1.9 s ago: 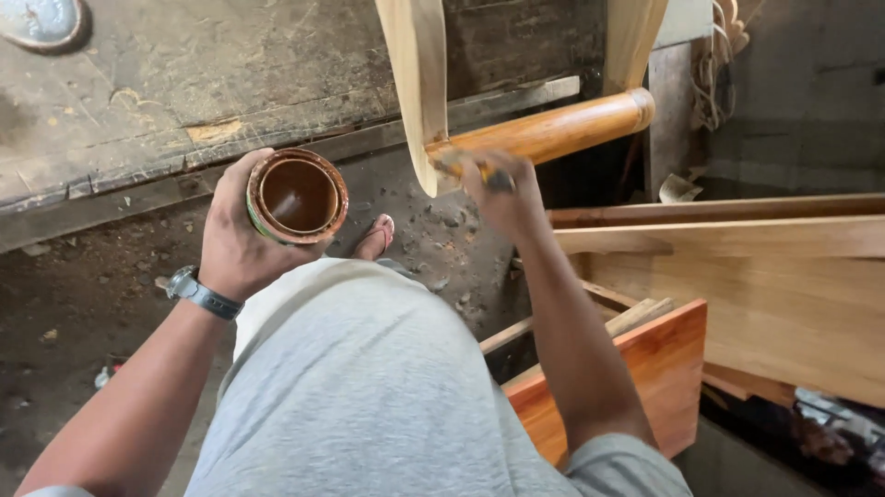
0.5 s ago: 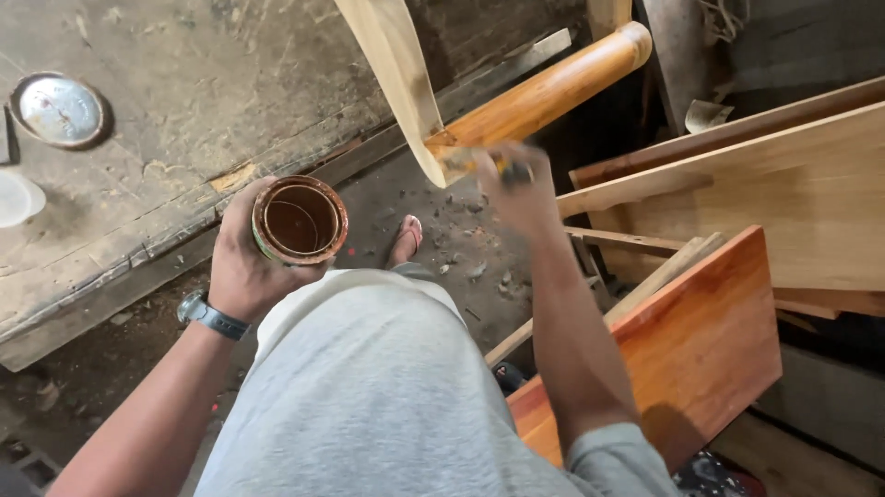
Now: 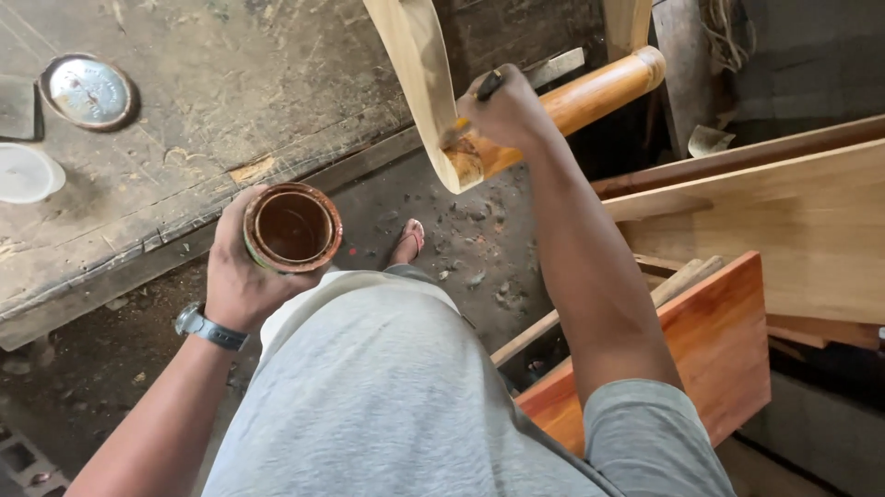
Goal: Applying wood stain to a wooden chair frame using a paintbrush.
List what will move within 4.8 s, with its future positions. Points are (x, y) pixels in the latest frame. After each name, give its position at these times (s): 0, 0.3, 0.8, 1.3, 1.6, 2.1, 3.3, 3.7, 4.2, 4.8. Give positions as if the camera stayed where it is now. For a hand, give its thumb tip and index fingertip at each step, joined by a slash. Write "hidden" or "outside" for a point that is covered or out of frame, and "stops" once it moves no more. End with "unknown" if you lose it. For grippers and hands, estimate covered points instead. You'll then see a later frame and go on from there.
open can of wood stain: (293, 228) (287, 232) (302, 226) (302, 230) (306, 222) (349, 220) (389, 170) (384, 168) (378, 172) (391, 176)
yellow-handled paintbrush: (472, 108) (473, 111) (487, 102) (504, 148) (513, 213) (506, 223) (473, 230) (487, 227) (473, 220) (483, 244)
left hand: (322, 262)/(268, 189) (317, 264)/(259, 193) (332, 258)/(276, 188) (330, 264)/(277, 187) (335, 261)/(284, 181) (363, 260)/(340, 175) (395, 217)/(400, 128) (381, 224)/(390, 130) (378, 220)/(390, 132) (388, 222)/(403, 141)
right hand: (470, 103)/(479, 103) (471, 103)/(479, 101) (480, 104)/(496, 113) (494, 154)/(492, 158) (509, 212)/(503, 207) (508, 227)/(508, 217) (477, 238)/(480, 230) (488, 235)/(490, 227) (479, 233)/(481, 225) (483, 243)/(491, 237)

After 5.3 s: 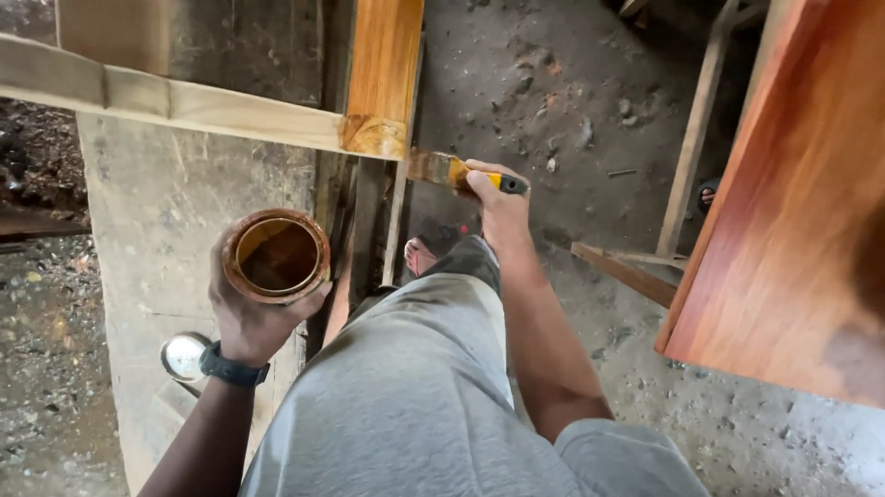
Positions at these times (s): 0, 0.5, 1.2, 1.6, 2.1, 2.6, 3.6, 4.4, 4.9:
open can of wood stain: (277, 255) (264, 259) (255, 270) (249, 274) (251, 276) (236, 290) (239, 286) (274, 267) (273, 268)
yellow-handled paintbrush: (463, 174) (464, 149) (392, 122) (410, 130) (294, 108) (280, 95) (453, 158) (399, 125) (460, 164)
left hand: (330, 287)/(245, 227) (319, 289)/(231, 229) (310, 297)/(219, 237) (302, 300)/(213, 244) (293, 307)/(219, 245) (275, 316)/(196, 261) (285, 313)/(204, 253) (321, 300)/(244, 232) (319, 299)/(236, 233)
right hand: (465, 176)/(468, 165) (460, 157)/(464, 144) (386, 126)/(383, 122) (406, 133)/(405, 128) (299, 118)/(309, 112) (277, 112)/(285, 99) (463, 155)/(463, 152) (389, 130)/(391, 132) (474, 159)/(478, 162)

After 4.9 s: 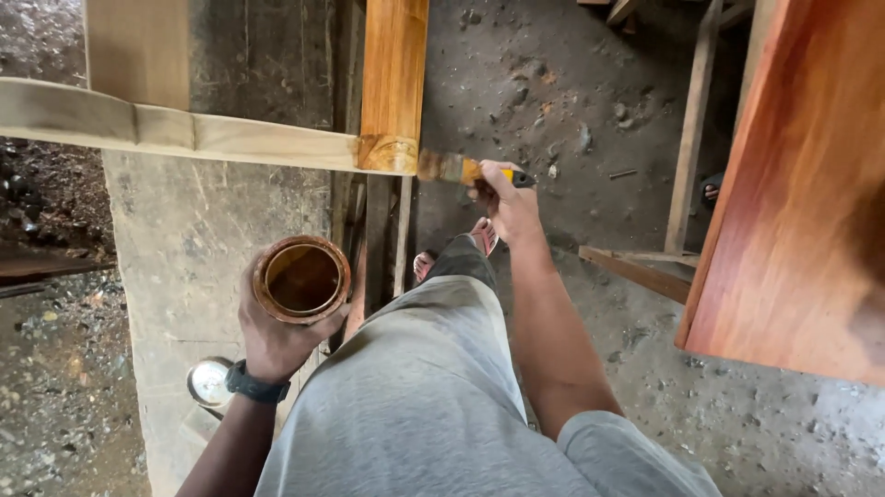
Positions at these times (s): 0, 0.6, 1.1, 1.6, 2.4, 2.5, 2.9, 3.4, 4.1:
open can of wood stain: (303, 279) (299, 286) (307, 291) (303, 285) (319, 242) (324, 235) (320, 219) (323, 182) (327, 138)
yellow-handled paintbrush: (473, 171) (475, 168) (466, 172) (483, 100) (473, 117) (490, 74) (477, 99) (474, 104) outside
left hand: (348, 306)/(267, 247) (345, 313)/(265, 254) (350, 315)/(277, 258) (344, 310)/(274, 255) (362, 273)/(289, 212) (366, 268)/(292, 204) (367, 250)/(289, 186) (369, 213)/(291, 145) (377, 168)/(287, 100)
right hand: (486, 166)/(490, 168) (491, 167)/(490, 165) (485, 168)/(482, 171) (500, 91)/(492, 101) (489, 100)/(487, 111) (499, 63)/(510, 82) (490, 81)/(500, 91) (486, 86)/(499, 92) outside

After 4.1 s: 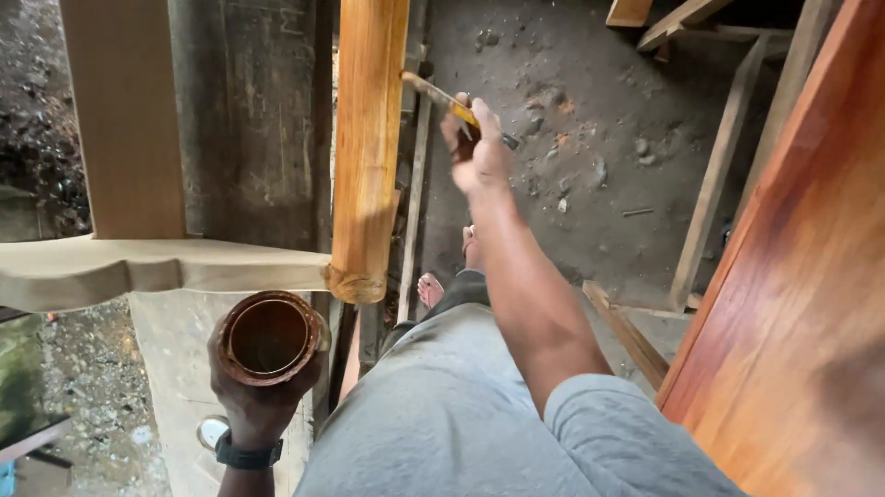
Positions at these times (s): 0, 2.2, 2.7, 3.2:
open can of wood stain: (271, 338) hidden (329, 300) (358, 305)
yellow-handled paintbrush: (459, 110) (454, 103) (486, 44) (372, 322)
right hand: (474, 106)/(468, 111) (469, 86)/(466, 105) (494, 22)/(511, 36) (359, 339)/(356, 319)

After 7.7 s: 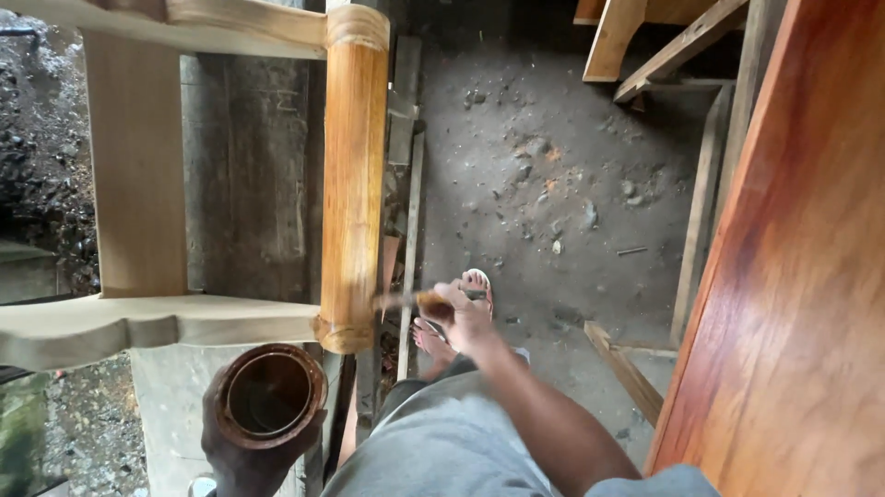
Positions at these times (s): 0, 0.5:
right hand: (433, 285)/(442, 296) (439, 267)/(440, 271)

